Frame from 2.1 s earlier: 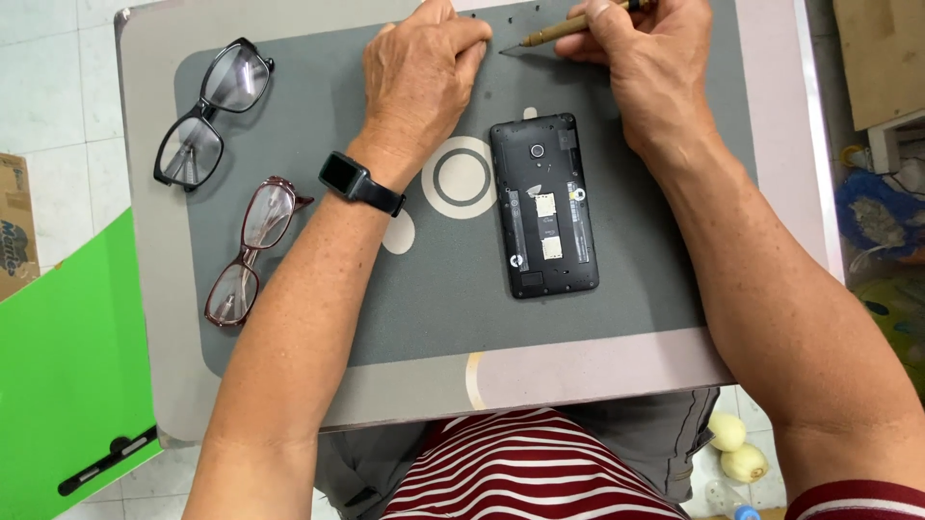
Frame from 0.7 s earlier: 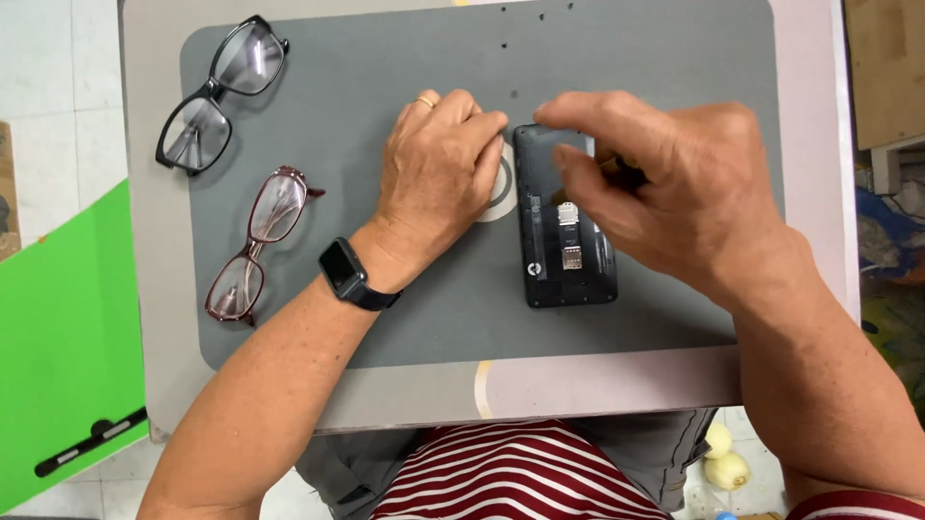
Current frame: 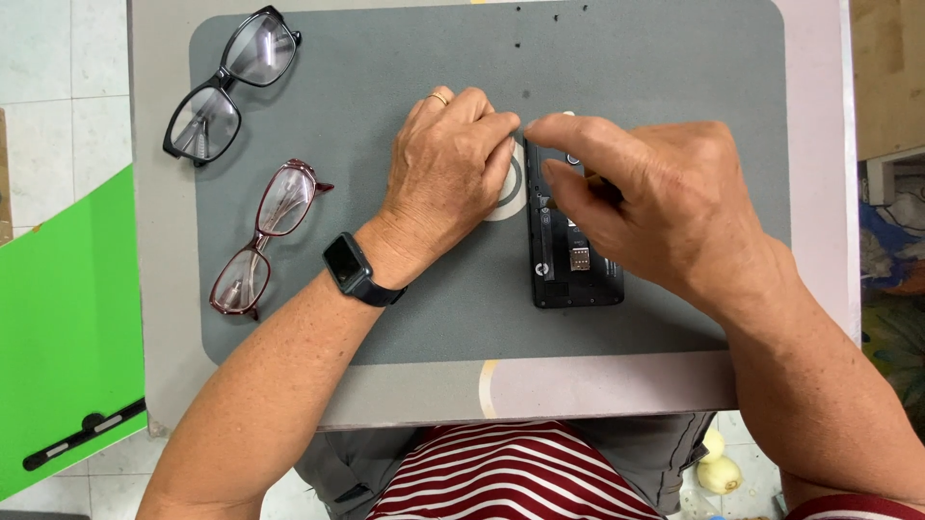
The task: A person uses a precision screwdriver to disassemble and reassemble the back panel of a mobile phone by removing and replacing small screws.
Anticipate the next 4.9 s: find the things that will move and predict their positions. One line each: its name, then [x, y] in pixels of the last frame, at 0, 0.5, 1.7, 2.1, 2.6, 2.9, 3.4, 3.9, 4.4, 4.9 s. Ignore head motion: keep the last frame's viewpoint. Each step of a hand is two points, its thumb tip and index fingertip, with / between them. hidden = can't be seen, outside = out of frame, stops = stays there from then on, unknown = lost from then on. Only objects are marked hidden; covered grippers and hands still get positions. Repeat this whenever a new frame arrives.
brass precision screwdriver: [590, 185] [590, 184] hidden [541, 144] [552, 203] [561, 170] [545, 178] [550, 179] [551, 181] [547, 154]
left hand: [502, 130]/[497, 143] [500, 130]/[497, 144] [491, 190]/[470, 213] [468, 393]/[464, 362] [455, 404]/[451, 390] [454, 440]/[450, 413] [457, 444]/[451, 411] [457, 452]/[449, 418] [459, 442]/[448, 416] [495, 377]/[477, 326]
right hand: [575, 153]/[539, 139] [572, 158]/[541, 142] [578, 188]/[521, 123] [557, 139]/[586, 148] [580, 162]/[608, 188] [573, 158]/[557, 115] [585, 177]/[600, 189] [596, 183]/[565, 201] [555, 153]/[557, 127] [541, 141]/[523, 94]

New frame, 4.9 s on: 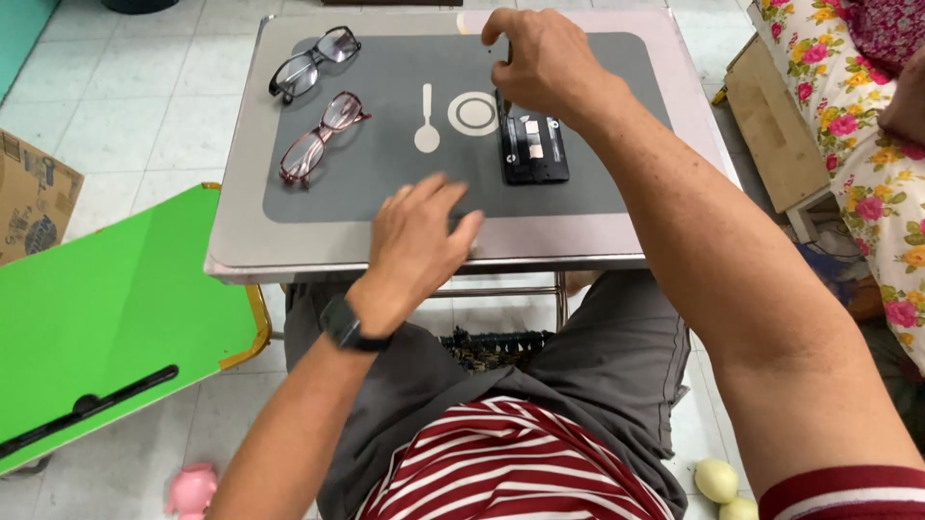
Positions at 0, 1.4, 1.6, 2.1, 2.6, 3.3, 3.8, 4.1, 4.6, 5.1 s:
left hand: [481, 220]/[468, 191] [531, 60]/[557, 40] [524, 77]/[555, 45] [518, 75]/[530, 41] [528, 86]/[545, 54] [520, 74]/[523, 74] [514, 82]/[514, 86] [501, 91]/[528, 88] [510, 82]/[527, 92] [520, 80]/[521, 84]

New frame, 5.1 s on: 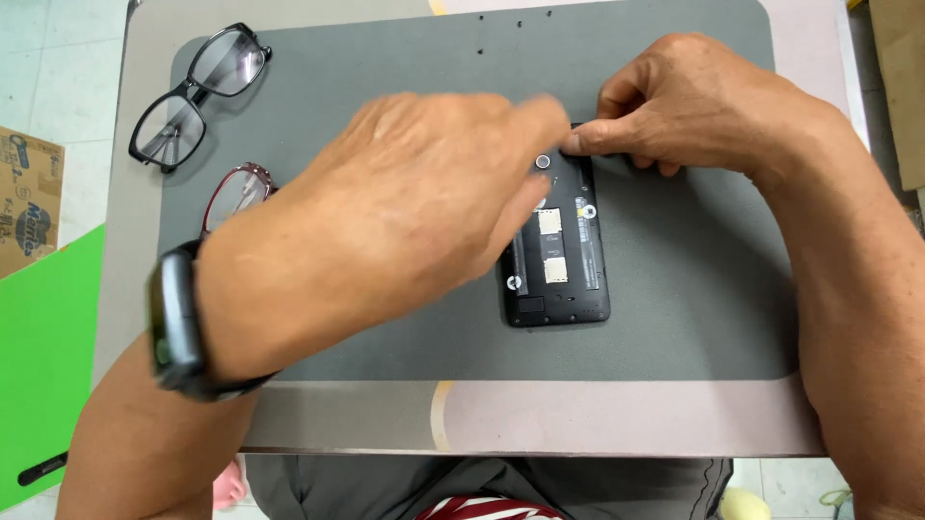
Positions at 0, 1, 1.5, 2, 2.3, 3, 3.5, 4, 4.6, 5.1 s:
brass precision screwdriver: hidden hidden [420, 307] [458, 221] [479, 220] [479, 213] [484, 213] [482, 214] [489, 201] hidden
left hand: [502, 175]/[506, 177] [554, 163]/[535, 161] [378, 321]/[378, 305] [458, 221]/[444, 230] [482, 212]/[464, 221] [486, 208]/[469, 216] [491, 206]/[474, 215] [488, 206]/[467, 217] [508, 171]/[472, 192] [528, 200]/[584, 164]
right hand: [567, 146]/[646, 159] [572, 142]/[638, 165] [570, 136]/[632, 169] [578, 126]/[635, 156] [575, 123]/[612, 148] [573, 123]/[616, 152] [571, 123]/[613, 154] [569, 120]/[611, 142] [571, 118]/[602, 139] [596, 121]/[632, 149]

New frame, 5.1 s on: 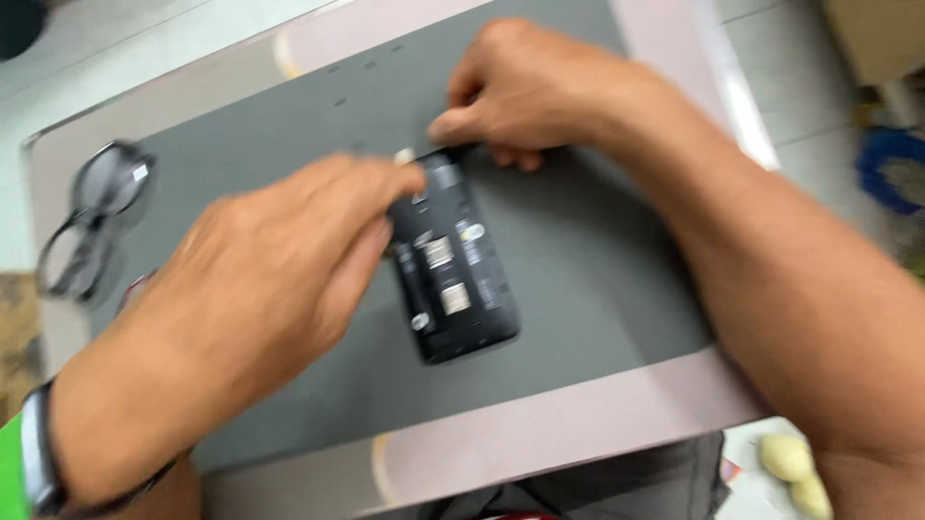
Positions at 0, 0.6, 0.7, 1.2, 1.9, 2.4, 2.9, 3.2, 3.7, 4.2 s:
left hand: [371, 243]/[411, 194] [363, 228]/[388, 206] [358, 232]/[373, 211] [374, 237]/[365, 231] [331, 256]/[370, 245] [331, 262]/[371, 243] [338, 247]/[357, 237] [346, 266]/[372, 246] [385, 212]/[356, 230] [352, 229]/[374, 217]
right hand: [445, 136]/[486, 153] [437, 131]/[488, 144] [438, 131]/[484, 148] [435, 130]/[484, 148] [439, 120]/[472, 148] [444, 114]/[476, 139] [441, 113]/[467, 138] stops

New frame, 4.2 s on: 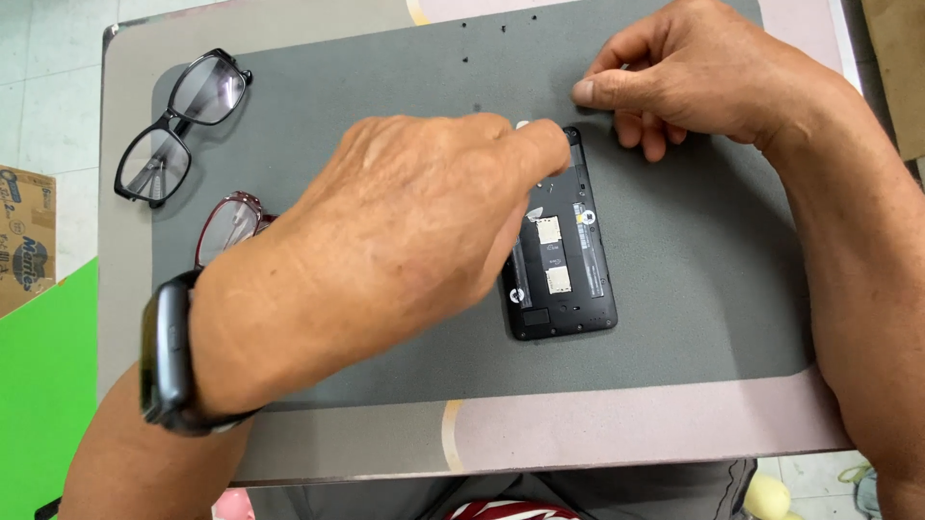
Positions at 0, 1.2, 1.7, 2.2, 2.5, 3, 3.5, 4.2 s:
left hand: [494, 190]/[516, 183] [519, 221]/[511, 197] [454, 229]/[496, 221] [474, 220]/[512, 202] [462, 217]/[499, 195] [480, 229]/[522, 198] [493, 219]/[512, 218] [443, 236]/[511, 226]

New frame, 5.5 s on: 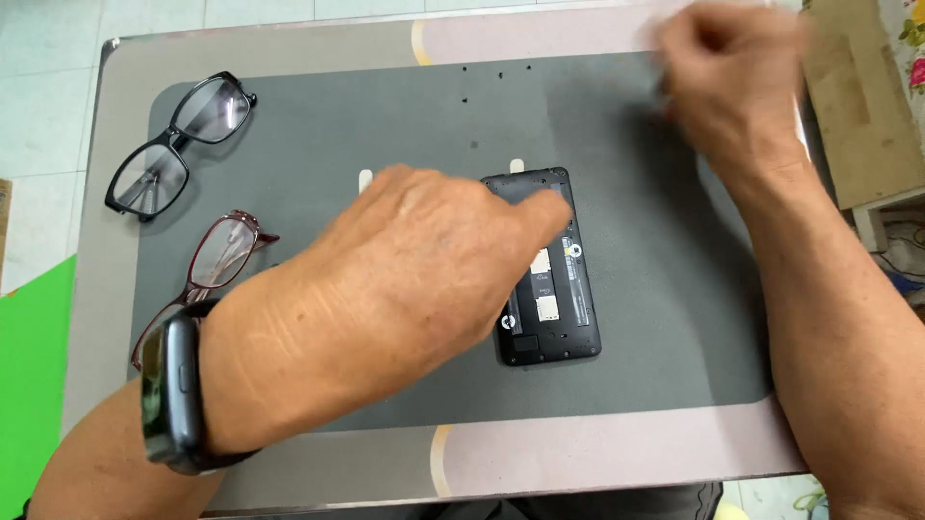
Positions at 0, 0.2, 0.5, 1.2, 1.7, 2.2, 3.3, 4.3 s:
left hand: [460, 260]/[495, 252] [478, 258]/[499, 252] [524, 224]/[490, 218] [554, 226]/[537, 89] [464, 256]/[440, 159] [554, 448]/[525, 438] [529, 444]/[504, 457] [524, 438]/[503, 452]
right hand: [662, 39]/[655, 87] outside/[741, 24] outside [518, 230]/[506, 230] [493, 206]/[488, 130] [491, 207]/[516, 201] [505, 207]/[471, 186] [514, 215]/[462, 185]

